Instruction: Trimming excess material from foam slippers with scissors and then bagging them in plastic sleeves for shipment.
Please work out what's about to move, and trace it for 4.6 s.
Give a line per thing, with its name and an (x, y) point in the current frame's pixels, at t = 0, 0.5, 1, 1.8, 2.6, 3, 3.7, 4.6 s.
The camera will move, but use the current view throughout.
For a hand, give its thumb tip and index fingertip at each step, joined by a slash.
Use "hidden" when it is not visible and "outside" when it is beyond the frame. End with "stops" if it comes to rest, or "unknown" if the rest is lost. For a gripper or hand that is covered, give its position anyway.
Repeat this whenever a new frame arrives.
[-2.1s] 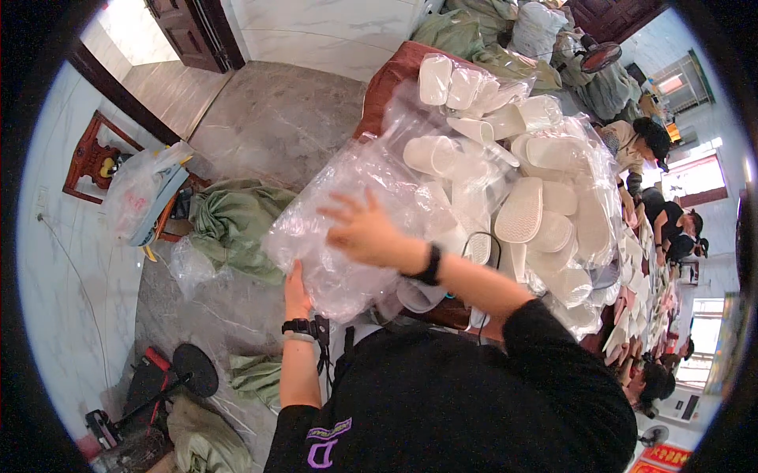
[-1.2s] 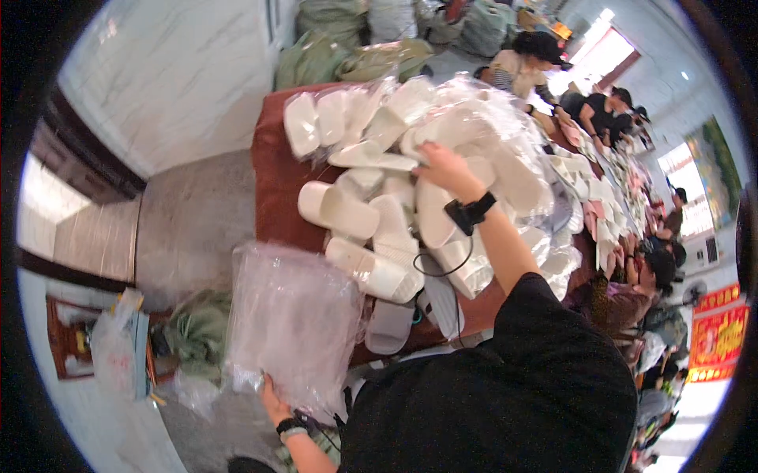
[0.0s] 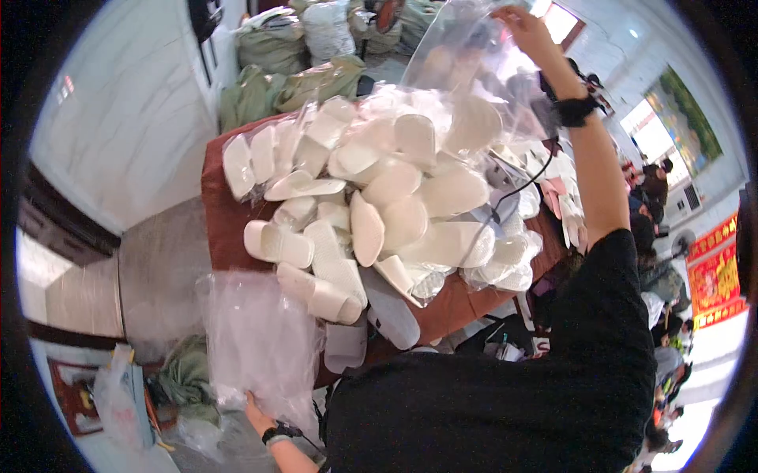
clear plastic bag: (468, 71) (334, 64) (262, 323) hidden hidden hidden hidden hidden
clear plastic bag: hidden hidden hidden (433, 201) (449, 104) (266, 310) hidden hidden
clear plastic bag: hidden hidden hidden hidden hidden hidden (424, 168) (433, 126)
right hand: (503, 17)/(497, 10) outside (254, 403)/(231, 390) (401, 209)/(414, 194) (455, 45)/(446, 45) (245, 379)/(231, 382) (284, 373)/(256, 359) (471, 83)/(462, 73)

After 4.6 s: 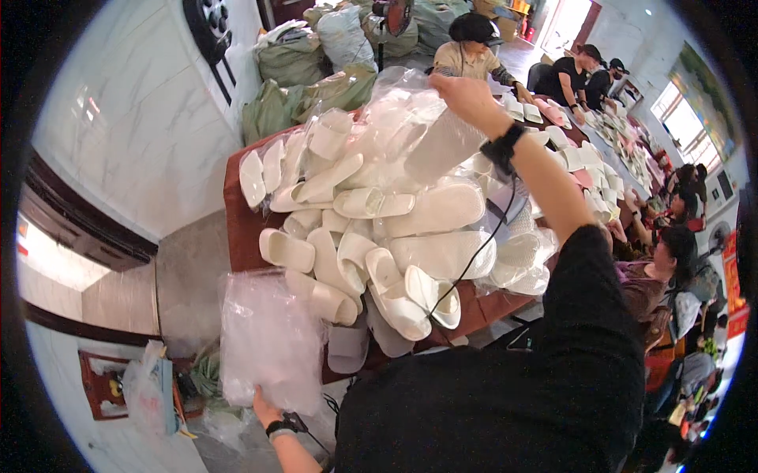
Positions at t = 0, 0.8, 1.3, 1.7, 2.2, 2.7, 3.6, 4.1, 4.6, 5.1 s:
stack of clear plastic bags: (272, 341) (279, 331) (275, 331) (270, 343) (268, 342) (269, 339) (257, 335) (265, 333) (281, 346) (266, 347)
clear plastic bag: (420, 128) (231, 191) (244, 311) hidden hidden hidden hidden hidden hidden hidden
clear plastic bag: (438, 208) (438, 208) (438, 208) (438, 208) (456, 212) (464, 131) (271, 311) (273, 321) hidden hidden
right hand: (448, 78)/(439, 68) (177, 108)/(175, 98) (268, 377)/(255, 370) (266, 383)/(253, 362) (482, 210)/(495, 203) (474, 84)/(468, 82) (237, 384)/(241, 380) (255, 383)/(236, 374) (271, 323)/(256, 300) (459, 250)/(458, 259)

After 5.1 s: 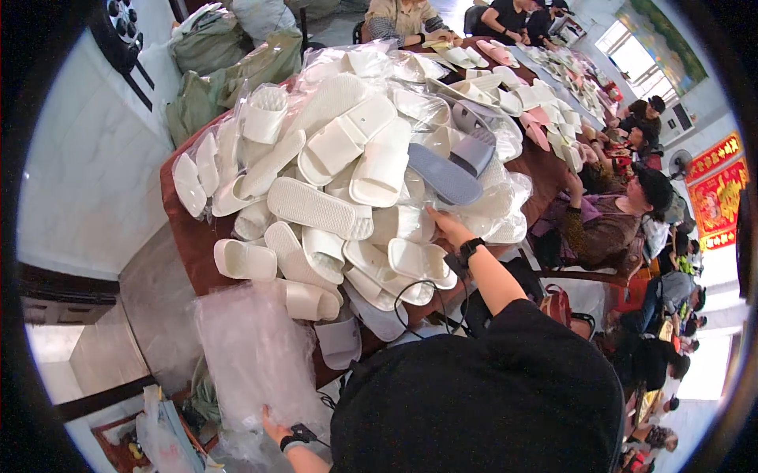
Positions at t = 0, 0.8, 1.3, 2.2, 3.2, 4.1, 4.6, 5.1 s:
stack of clear plastic bags: (255, 358) (259, 348) (252, 344) (253, 356) (256, 345) (258, 352) (259, 342) (252, 344)
clear plastic bag: (409, 222) (433, 76) (183, 322) hidden hidden hidden hidden hidden
clear plastic bag: hidden hidden hidden (427, 239) (465, 126) (195, 277) (246, 327) hidden
right hand: (429, 208)/(429, 217) outside (249, 401)/(240, 396) (427, 229)/(434, 224) (441, 55)/(435, 62) (229, 354)/(202, 348) (248, 401)/(271, 407) (492, 254)/(493, 246)

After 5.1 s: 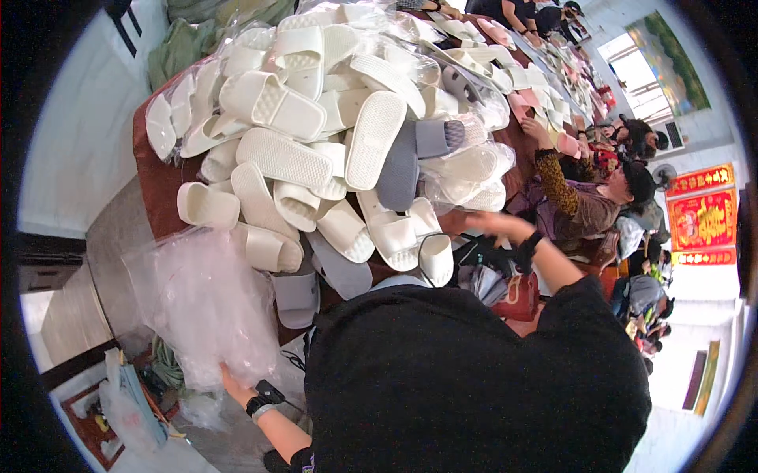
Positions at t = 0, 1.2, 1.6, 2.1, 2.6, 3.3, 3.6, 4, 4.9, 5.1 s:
stack of clear plastic bags: (211, 302) (200, 307) (201, 311) (213, 314) (211, 301) (205, 305) (197, 309) (199, 304) (209, 301) (207, 301)
clear plastic bag: (462, 169) (462, 169) (464, 118) outside (196, 275) hidden hidden hidden hidden hidden
clear plastic bag: hidden hidden (473, 171) (473, 171) (473, 171) (473, 171) (467, 174) (509, 116) outside hidden
left hand: (220, 365)/(227, 357) (211, 365)/(217, 360) (215, 363)/(221, 358) (221, 367)/(230, 357) (217, 363)/(220, 349) (223, 363)/(217, 357) (210, 369)/(208, 362) (214, 365)/(209, 359) (219, 359)/(219, 352) (221, 356)/(219, 350)
right hand: (467, 221)/(468, 214) (513, 209)/(517, 195) (468, 74)/(470, 78) outside (230, 381)/(226, 376) (436, 150)/(451, 129) (504, 147)/(500, 156) (531, 90)/(533, 82) unknown

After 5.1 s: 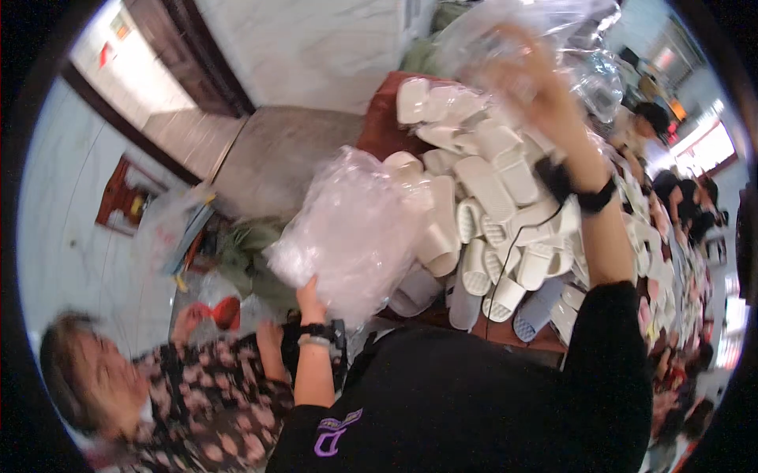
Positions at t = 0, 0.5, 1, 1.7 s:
stack of clear plastic bags: (349, 234) (355, 235) (338, 249) (331, 234)
clear plastic bag: (533, 47) (357, 224) hidden hidden
clear plastic bag: (581, 334) (581, 334) (581, 334) (600, 304)
left hand: (317, 275)/(317, 271) (320, 275)/(329, 267) (312, 291)/(313, 287) (306, 283)/(304, 278)
right hand: (494, 86)/(473, 66) (363, 300)/(362, 295) (445, 313)/(437, 294) (625, 287)/(623, 287)

